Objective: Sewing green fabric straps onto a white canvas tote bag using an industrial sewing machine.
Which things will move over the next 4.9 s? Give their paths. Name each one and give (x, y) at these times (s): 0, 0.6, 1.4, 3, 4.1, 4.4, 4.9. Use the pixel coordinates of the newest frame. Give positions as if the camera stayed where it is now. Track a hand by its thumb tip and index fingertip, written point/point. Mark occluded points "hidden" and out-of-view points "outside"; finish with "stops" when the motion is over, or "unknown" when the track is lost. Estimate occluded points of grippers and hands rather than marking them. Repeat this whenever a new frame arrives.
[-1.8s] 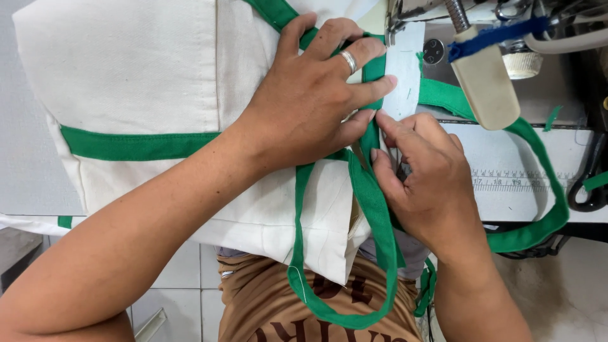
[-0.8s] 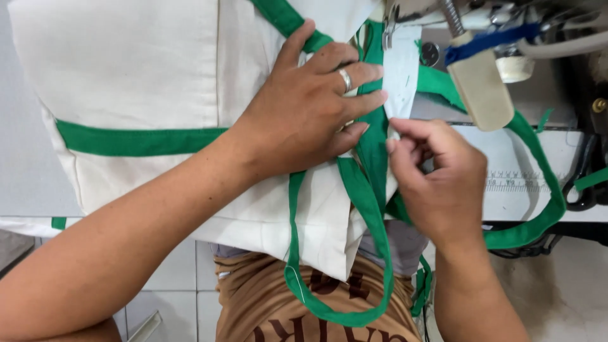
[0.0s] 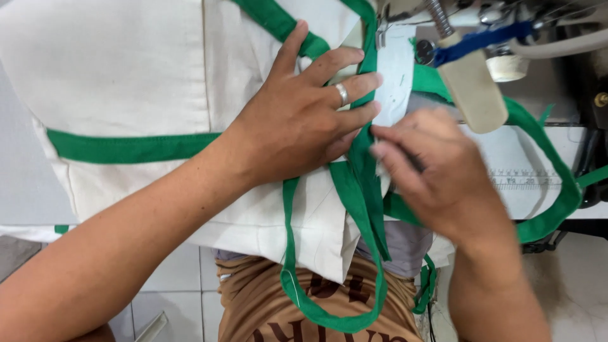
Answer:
white canvas tote bag with green straps: (219, 100) (218, 83) (215, 75) (203, 58) (239, 108) (237, 106) (250, 134)
left hand: (357, 125)/(369, 109) (361, 106)/(370, 96) (362, 96)/(371, 82) (359, 101)/(369, 50) (310, 224)/(280, 196) (291, 246)/(308, 202) (348, 203)/(365, 197)
right hand: (382, 138)/(380, 125) (387, 103)/(391, 64) (390, 96)/(393, 50) (476, 227)/(475, 171) (344, 280)/(314, 265) (329, 278)/(309, 255) (399, 242)/(394, 235)

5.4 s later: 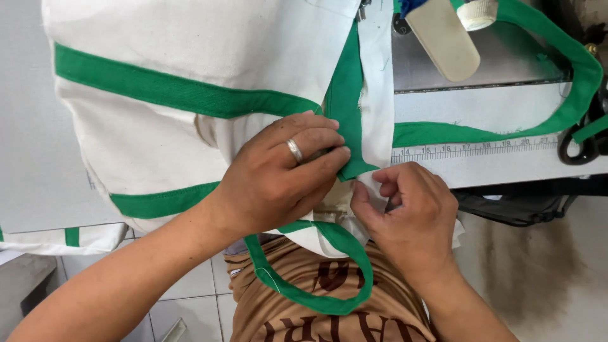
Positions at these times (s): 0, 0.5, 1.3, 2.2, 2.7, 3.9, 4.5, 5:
white canvas tote bag with green straps: (233, 119) (227, 120) (231, 124) (231, 110) (233, 120) (232, 117) (233, 115) (229, 96)
left hand: (335, 164)/(343, 154) (337, 163)/(343, 154) (371, 216)/(369, 165) (368, 149)/(353, 142) (356, 173)/(368, 141) (353, 179)/(370, 135) (351, 175)/(369, 130) (349, 159)/(368, 110)
right hand: (361, 183)/(379, 185) (377, 180)/(383, 195) (384, 196)/(394, 160) (377, 206)/(364, 173) (379, 205)/(367, 178) (374, 213)/(362, 183) (374, 149)/(376, 96) (373, 170)/(380, 82)

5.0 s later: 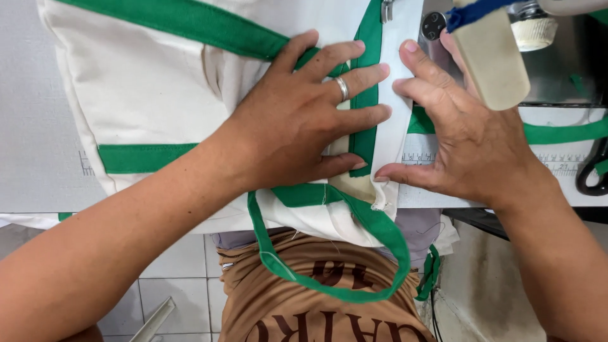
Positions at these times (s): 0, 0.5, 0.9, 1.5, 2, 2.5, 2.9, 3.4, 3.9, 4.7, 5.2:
white canvas tote bag with green straps: (233, 85) (231, 62) (228, 64) (228, 61) (223, 56) (222, 48) (220, 42) (218, 31) (217, 25) (223, 37) (230, 39)
left hand: (354, 165)/(381, 116) (355, 144)/(384, 92) (364, 140)/(368, 112) (369, 126)/(372, 115) (350, 140)/(369, 111) (355, 128)/(373, 81) (354, 122)/(375, 71) (373, 85)/(360, 99) (354, 107)/(385, 89) (364, 64)/(358, 100) (375, 73)/(362, 104)
right hand: (378, 179)/(397, 86) (379, 182)/(396, 75) (381, 187)/(414, 114) (384, 179)/(380, 152) (383, 178)/(376, 149) (380, 129)/(393, 62) (380, 129)/(393, 60) (380, 149)/(383, 111) (358, 159)/(390, 140) (385, 138)/(395, 127) (396, 146)/(404, 131)

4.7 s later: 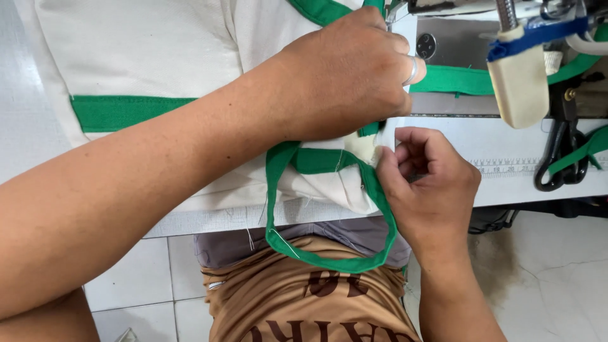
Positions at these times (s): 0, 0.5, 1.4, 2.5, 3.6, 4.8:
white canvas tote bag with green straps: (223, 48) (228, 49) (247, 47) (250, 61) (243, 53) (241, 41)
left hand: (367, 79)/(362, 113) (376, 87)/(365, 117) (384, 109)/(385, 106) (397, 132)/(394, 98) (386, 123)/(390, 94) (384, 121)/(389, 67)
right hand: (387, 148)/(396, 138) (397, 156)/(403, 141) (387, 158)/(386, 138) (395, 130)/(405, 83) (395, 143)/(399, 105) (399, 132)/(398, 72)

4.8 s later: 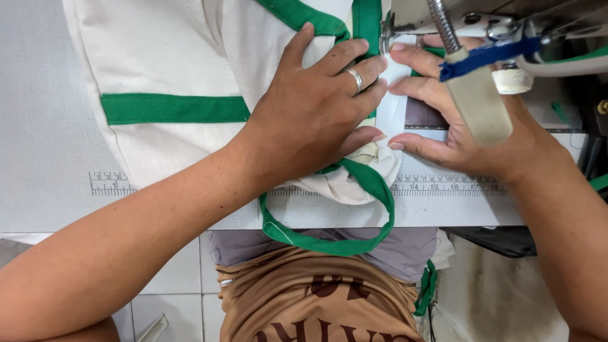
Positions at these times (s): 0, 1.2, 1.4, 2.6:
white canvas tote bag with green straps: (242, 62) (237, 57) (237, 56) (225, 40)
left hand: (377, 135)/(380, 83) (377, 122)/(377, 68) (376, 123)/(376, 63) (356, 93)/(365, 58)
right hand: (396, 146)/(394, 87) (396, 141)/(395, 74) (398, 138)/(394, 73) (407, 96)/(403, 109)

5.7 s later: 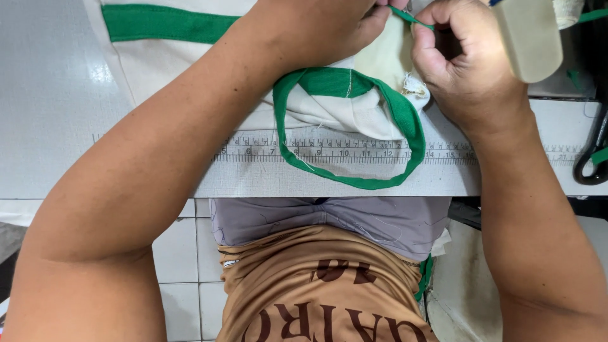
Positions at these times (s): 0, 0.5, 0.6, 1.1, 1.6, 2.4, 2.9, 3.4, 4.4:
white canvas tote bag with green straps: (237, 24) (237, 22) (237, 20) (256, 20) (258, 20) (260, 10) (264, 13) (259, 13) (267, 13)
right hand: (422, 22)/(423, 26) (415, 28)/(413, 32) (404, 31)/(405, 42) (438, 52)/(443, 48) (406, 86)/(407, 68) (404, 109)/(392, 90) (414, 89)/(408, 60) (419, 90)/(413, 69) (410, 98)/(408, 82)

